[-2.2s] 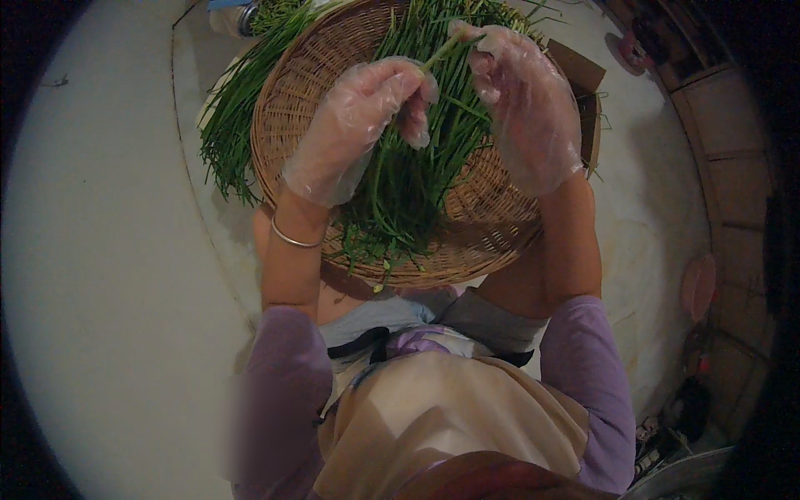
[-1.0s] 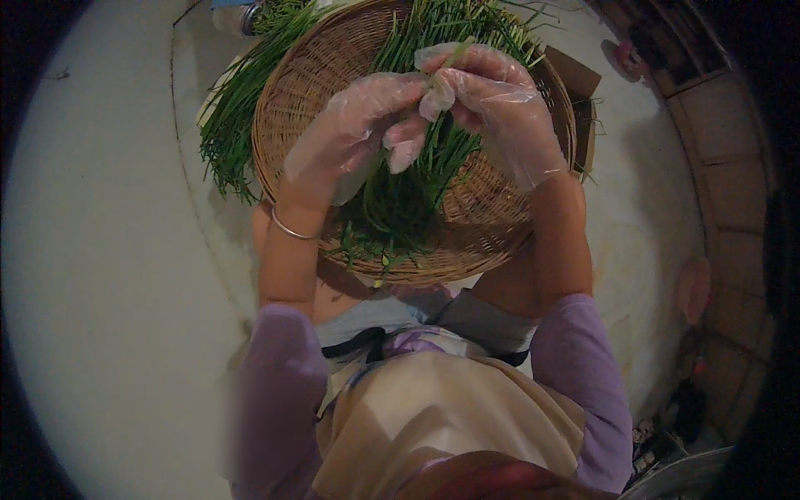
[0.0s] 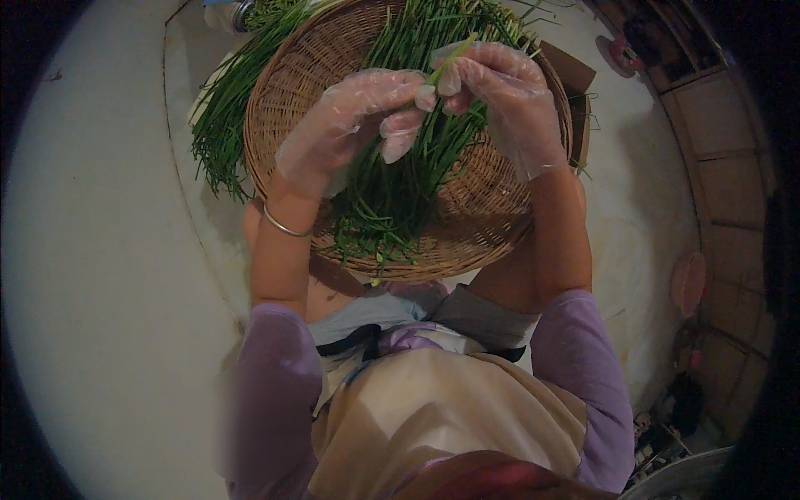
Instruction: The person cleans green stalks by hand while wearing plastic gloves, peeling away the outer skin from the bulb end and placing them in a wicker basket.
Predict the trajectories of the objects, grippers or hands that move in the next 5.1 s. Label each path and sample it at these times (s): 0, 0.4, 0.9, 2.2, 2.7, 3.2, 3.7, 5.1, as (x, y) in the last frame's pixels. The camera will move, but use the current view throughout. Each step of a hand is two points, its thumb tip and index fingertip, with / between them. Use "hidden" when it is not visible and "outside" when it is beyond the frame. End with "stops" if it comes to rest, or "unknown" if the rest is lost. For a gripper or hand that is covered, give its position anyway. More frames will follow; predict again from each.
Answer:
green stalk with several leaves: (390, 120) (389, 118) (398, 116) (408, 129) (409, 133) (404, 135) (409, 138) (401, 109)
left hand: (410, 86)/(429, 111) (409, 89)/(427, 115) (421, 86)/(426, 87) (430, 118)/(433, 118) (432, 122)/(434, 124) (422, 117)/(425, 126) (425, 122)/(430, 126) (373, 49)/(388, 42)
right hand: (462, 65)/(445, 67) (534, 39)/(523, 30) (568, 47)/(544, 35) (536, 70)/(527, 74) (512, 77)/(504, 97) (563, 83)/(524, 68) (512, 82)/(504, 95) (469, 80)/(461, 77)

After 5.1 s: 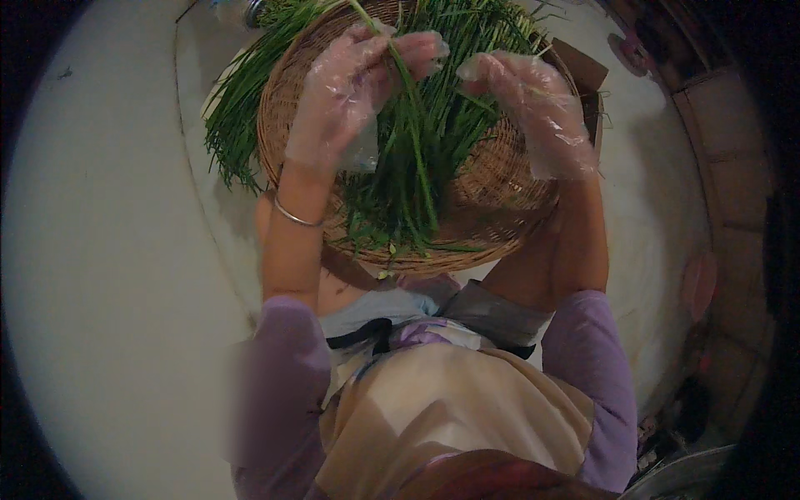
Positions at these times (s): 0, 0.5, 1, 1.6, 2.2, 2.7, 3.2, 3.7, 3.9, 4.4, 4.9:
green stalk with several leaves: (412, 100) (391, 83) (394, 78) (408, 85) (391, 80) (379, 71) (355, 68) (359, 65) (363, 72) stops
left hand: (384, 41)/(399, 35) (333, 5)/(339, 10) (381, 54)/(410, 66) (395, 71)/(423, 72) (386, 54)/(425, 59) (388, 108)/(404, 57) (361, 47)/(398, 59) (361, 46)/(393, 55) (347, 45)/(380, 49) (327, 45)/(363, 46) (335, 44)/(367, 47)
right hand: (479, 72)/(472, 70) (432, 108)/(402, 120) (430, 110)/(402, 111) (441, 78)/(420, 95) (445, 100)/(437, 93) (447, 106)/(420, 75) (499, 74)/(489, 64) (449, 84)/(419, 85) (457, 71)/(415, 92) (482, 63)/(443, 94) (488, 71)/(454, 88)

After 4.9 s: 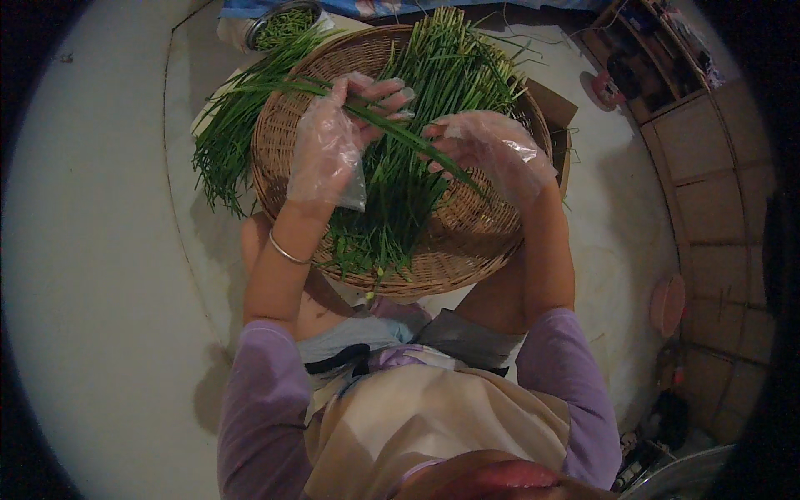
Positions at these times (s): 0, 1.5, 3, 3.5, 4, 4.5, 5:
green stalk with several leaves: (362, 110) (346, 105) (348, 107) (342, 104) (344, 104) (331, 104) (333, 104)
left hand: (342, 79)/(368, 84) (315, 76)/(342, 81) (309, 76)/(330, 76) (302, 77)/(324, 75) (304, 78)/(324, 77) (265, 75)/(285, 73) (260, 75)/(280, 71)
right hand: (474, 115)/(441, 128) (481, 116)/(465, 116) (470, 156)/(456, 146) (475, 159)/(462, 150) (496, 131)/(491, 113) (480, 171)/(454, 172) (510, 155)/(464, 153)

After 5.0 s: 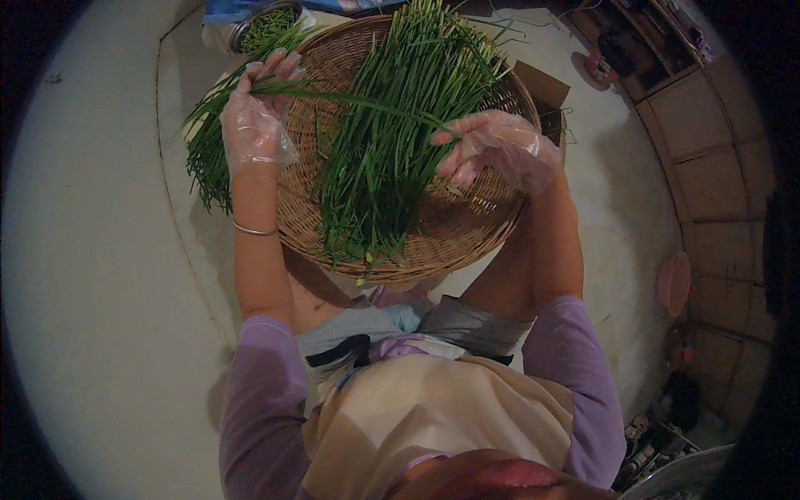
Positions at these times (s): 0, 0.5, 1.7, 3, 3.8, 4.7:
green stalk with several leaves: (312, 95) (306, 93) (191, 43) hidden hidden hidden
left hand: (242, 75)/(260, 69) (241, 76)/(256, 73) (190, 61)/(196, 53) (433, 16)/(420, 13) (422, 23)/(414, 24) (443, 24)/(448, 33)
right hand: (492, 129)/(448, 133) (485, 132)/(461, 132) (535, 72)/(529, 56) (528, 71)/(519, 60) (529, 72)/(517, 63) (476, 62)/(476, 46)

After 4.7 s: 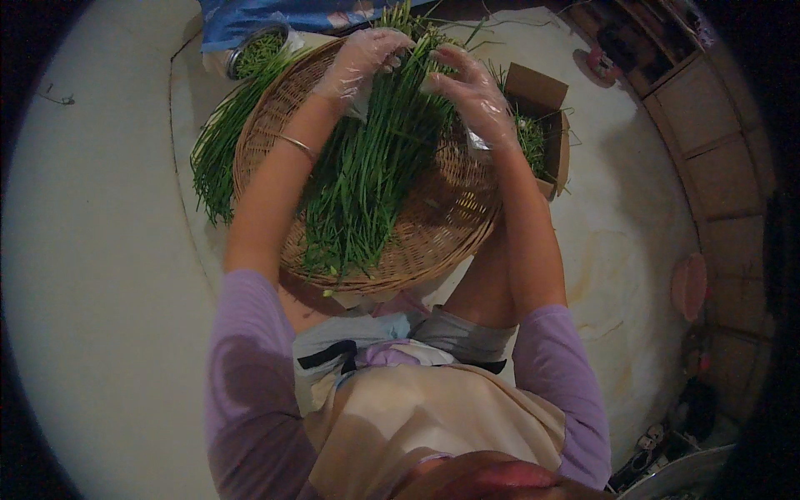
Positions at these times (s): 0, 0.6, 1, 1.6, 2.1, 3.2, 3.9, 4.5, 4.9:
thin green stalk: hidden hidden hidden (377, 107) (374, 86) (350, 161) (347, 171) (346, 179) (340, 184)
left hand: (401, 40)/(411, 47) (410, 63)/(413, 59) (409, 72)/(410, 59) (404, 43)/(401, 40) (407, 16)/(398, 19) (351, 121)/(345, 109) (354, 132)/(361, 128) (355, 132)/(371, 129) (360, 138)/(374, 135)
right hand: (436, 74)/(440, 56) (448, 66)/(442, 65) (487, 51)/(474, 42) (575, 88)/(583, 83) (565, 94)/(574, 86) (375, 113)/(372, 102) (453, 69)/(449, 64) (372, 116)/(367, 112) (372, 117)/(369, 121)

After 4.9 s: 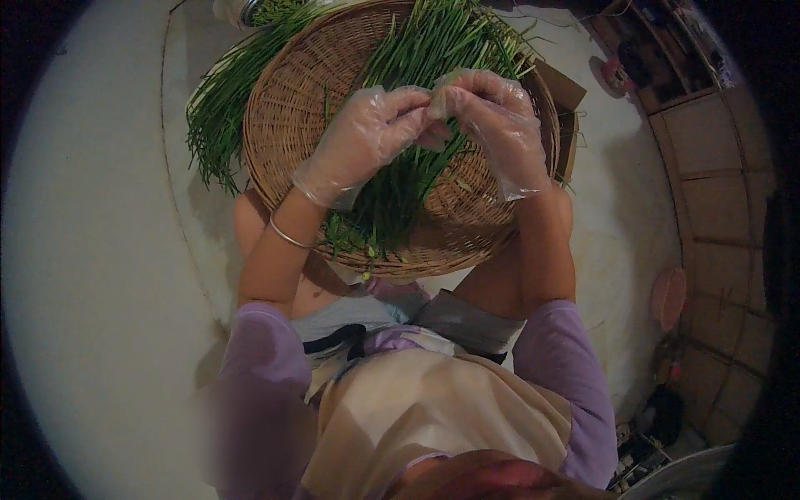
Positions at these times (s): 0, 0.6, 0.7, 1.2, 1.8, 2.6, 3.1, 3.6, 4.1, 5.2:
thin green stalk: (398, 160) (392, 168) (392, 168) (392, 166) (400, 174) (391, 172) (397, 168) (387, 146) (394, 168) (393, 132)
left hand: (432, 113)/(441, 113) (430, 109)/(439, 120) (430, 108)/(438, 119) (424, 103)/(439, 113) (435, 120)/(442, 136) (431, 123)/(432, 142) (433, 124)/(436, 138) (406, 87)/(409, 82) (435, 124)/(435, 108) (380, 68)/(391, 69)
right hand: (453, 94)/(444, 97) (454, 89)/(447, 88) (459, 86)/(451, 83) (584, 80)/(584, 75) (473, 97)/(461, 85) (462, 96)/(462, 78) (466, 93)/(470, 81) (538, 81)/(549, 64) (464, 98)/(456, 87) (472, 91)/(425, 104)

